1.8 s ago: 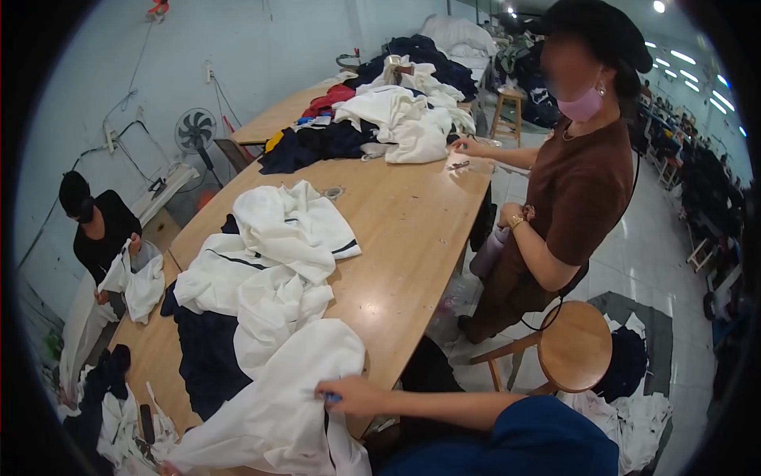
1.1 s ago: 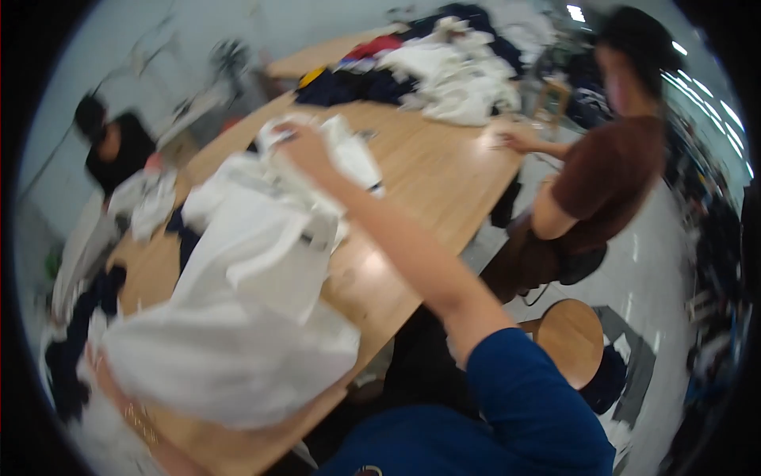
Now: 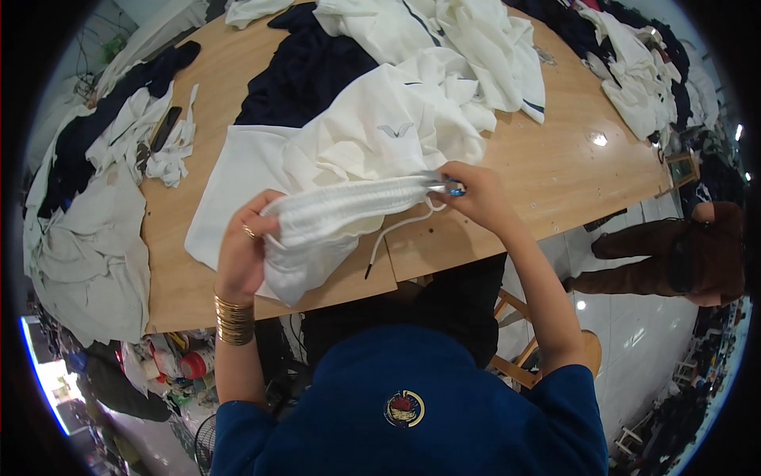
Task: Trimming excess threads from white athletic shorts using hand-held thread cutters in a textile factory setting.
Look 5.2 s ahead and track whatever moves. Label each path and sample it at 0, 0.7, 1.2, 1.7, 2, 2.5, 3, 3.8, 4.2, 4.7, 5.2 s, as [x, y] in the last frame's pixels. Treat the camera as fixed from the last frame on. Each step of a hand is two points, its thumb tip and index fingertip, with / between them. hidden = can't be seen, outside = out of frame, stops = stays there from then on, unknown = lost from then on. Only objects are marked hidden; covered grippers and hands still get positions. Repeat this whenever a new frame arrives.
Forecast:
white athletic shorts: [327, 190] [297, 218] [286, 215] [285, 226] [329, 195] [362, 207] [391, 202] [351, 239] [393, 208] [395, 217] [363, 203]
blue-handled thread cutters: [444, 187] [514, 116] [417, 150] [361, 165] [500, 101] [573, 134] [541, 119] [445, 195] [552, 129] [613, 140] [465, 118]
left hand: [276, 220]/[292, 204] [219, 203]/[236, 165] [276, 202]/[294, 168] [302, 227]/[315, 180] [237, 202]/[244, 164] [241, 202]/[264, 186] [314, 210]/[346, 171] [313, 216]/[346, 186] [291, 222]/[315, 172] [254, 215]/[281, 191] [276, 192]/[280, 172]
right hand: [440, 193]/[439, 176] [485, 143]/[491, 137] [382, 158]/[384, 134] [342, 198]/[347, 203] [464, 117]/[466, 122] [543, 137]/[546, 134] [511, 133]/[509, 132] [423, 204]/[416, 158] [522, 142]/[523, 130] [593, 133]/[588, 133] [445, 120]/[457, 106]

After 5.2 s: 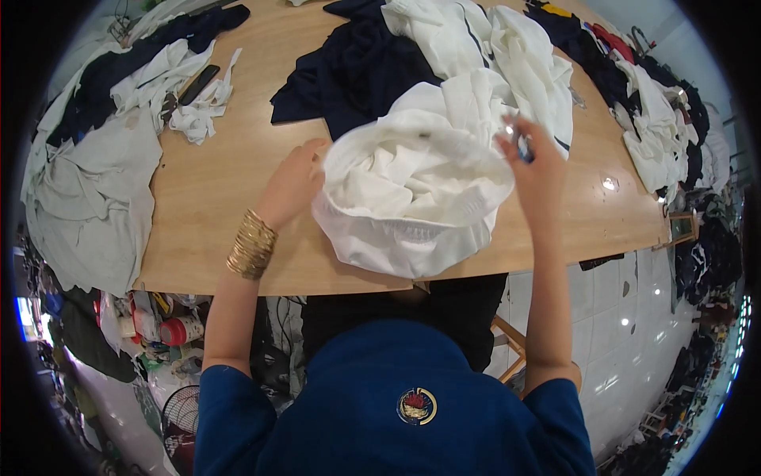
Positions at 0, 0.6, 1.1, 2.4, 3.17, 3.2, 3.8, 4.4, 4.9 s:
white athletic shorts: [410, 196] [410, 219] [402, 213] [375, 193] [390, 210] [389, 211] [398, 152] [342, 44] [372, 102]
blue-handled thread cutters: [520, 143] [462, 193] [544, 184] [497, 162] [503, 219] [502, 220] [304, 255] [422, 135] [531, 41]
left hand: [322, 166]/[330, 147] [385, 198]/[386, 180] [304, 163]/[305, 148] [250, 190]/[244, 172] [405, 261]/[408, 235] [406, 261]/[408, 233] [415, 178]/[422, 142] outside [319, 115]/[319, 108]
right hand: [503, 140]/[514, 131] [445, 196]/[451, 191] [528, 177]/[524, 178] [473, 159]/[479, 154] [487, 216]/[503, 197] [487, 216]/[503, 198] [326, 255]/[312, 240] [353, 139]/[404, 75] [510, 39]/[517, 26]

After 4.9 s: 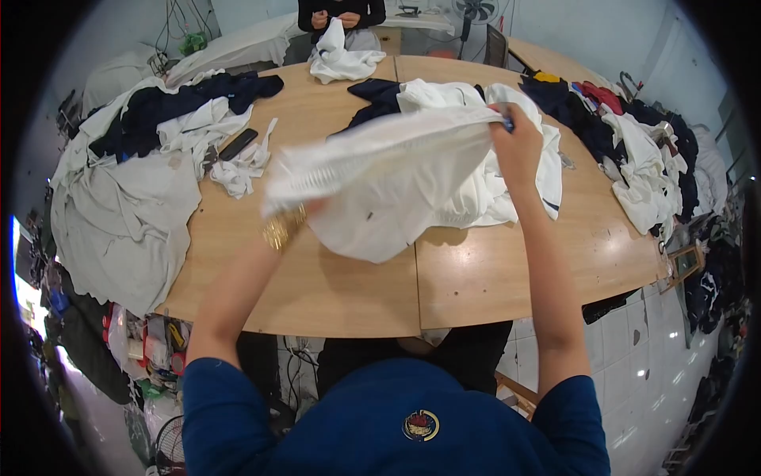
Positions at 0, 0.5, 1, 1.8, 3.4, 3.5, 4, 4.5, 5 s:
white athletic shorts: [386, 178] [387, 200] [399, 127] [450, 133] outside outside outside outside outside
blue-handled thread cutters: [505, 119] [449, 46] [599, 29] [654, 39] hidden hidden hidden hidden outside
left hand: [344, 187]/[343, 181] [387, 119]/[391, 90] [230, 50]/[248, 35] outside [489, 290]/[508, 276] [503, 293]/[523, 279] [516, 301]/[544, 291] [517, 301]/[543, 289] [513, 305]/[534, 293]
right hand: [489, 121]/[494, 108] [461, 62]/[457, 47] [600, 54]/[591, 49] [650, 57]/[647, 65] unknown

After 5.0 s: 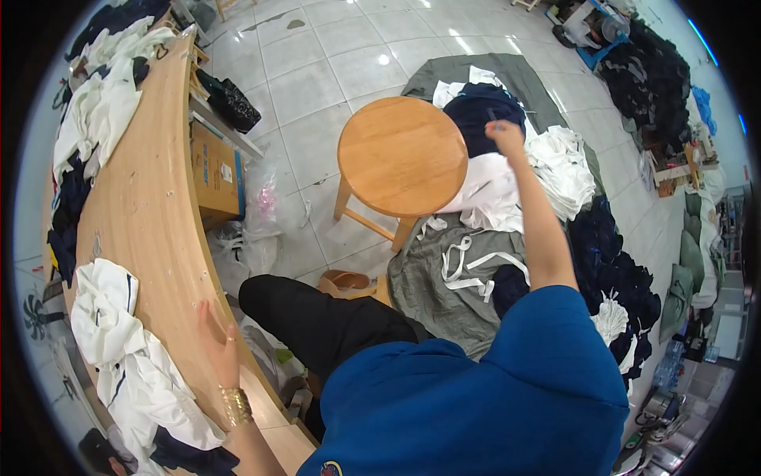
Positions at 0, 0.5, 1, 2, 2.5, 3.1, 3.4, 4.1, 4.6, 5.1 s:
white athletic shorts: [167, 393] [167, 393] [170, 415] outside [231, 469] [226, 464] [228, 469] [234, 463] [215, 474] outside
blue-handled thread cutters: [492, 119] [285, 126] [204, 411] [130, 415] [140, 386] [164, 427] [136, 390] [195, 435] [112, 395] [113, 376]
left hand: [229, 330]/[206, 308] [240, 406]/[218, 402] [237, 407]/[220, 414] outside outside [259, 470]/[239, 459] outside [243, 471]/[237, 464] outside outside
right hand: [480, 131]/[481, 127] [277, 135]/[272, 138] [199, 404]/[190, 413] [145, 419]/[140, 421] [165, 398]/[162, 390] [186, 442]/[182, 430] [152, 400]/[154, 395] [212, 449]/[204, 439] [127, 403]/[130, 400] [129, 384]/[132, 380]

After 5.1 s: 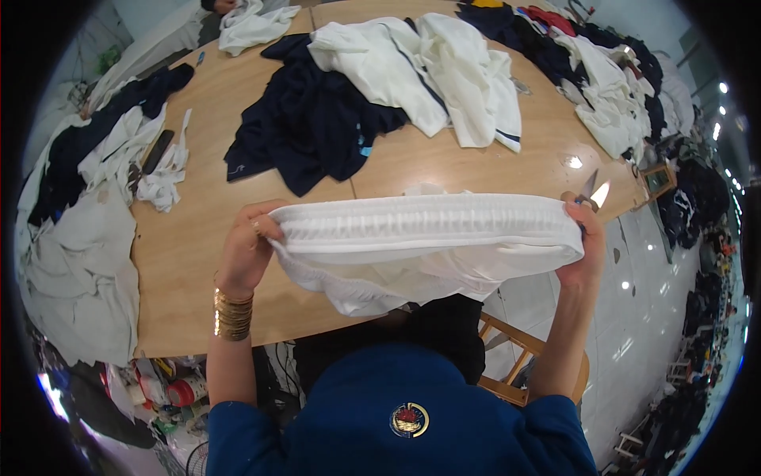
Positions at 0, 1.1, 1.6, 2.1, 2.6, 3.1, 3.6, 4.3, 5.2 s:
white athletic shorts: [422, 250] [409, 251] [410, 248] [430, 254] [408, 252] stops
blue-handled thread cutters: [590, 198] [593, 181] [596, 188] [532, 162] [517, 183] [486, 223] [449, 260] [442, 270] [435, 273]
left hand: [272, 231]/[295, 223] [288, 232]/[317, 211] [288, 228]/[317, 210] [424, 256]/[426, 225] [368, 244]/[381, 230] [387, 259]/[394, 242] [388, 259]/[397, 242] [388, 272]/[393, 255] [396, 272]/[397, 265]
right hand: [569, 200]/[575, 211] [571, 180]/[569, 183] [574, 190]/[571, 195] [506, 161]/[502, 164] [490, 185]/[489, 193] [451, 221]/[456, 209] [409, 271]/[417, 261] [435, 287]/[449, 257] [435, 283]/[448, 261]

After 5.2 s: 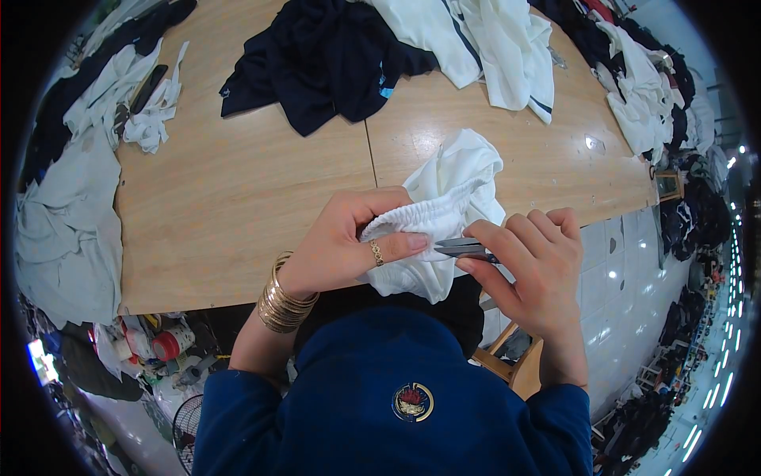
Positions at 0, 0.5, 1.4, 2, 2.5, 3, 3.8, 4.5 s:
white athletic shorts: [434, 220] [438, 217] [439, 217] [445, 218] [443, 217] [444, 218] [452, 224] [438, 220]
blue-handled thread cutters: [467, 249] [471, 247] [477, 244] [491, 233] [477, 235] [522, 253] [528, 255] [569, 257]
left hand: [423, 243]/[422, 232] [429, 241]/[430, 232] [433, 229]/[436, 224] [424, 231]/[435, 223] [429, 241]/[438, 229] [424, 238]/[432, 228] [387, 241]/[405, 241] [325, 214]/[322, 212]
right hand: [465, 260]/[484, 238] [468, 256]/[487, 239] [468, 255]/[490, 243] [481, 246]/[501, 230] [471, 249]/[491, 230] [478, 254]/[495, 225] [508, 228]/[530, 210] [561, 221]/[573, 219]

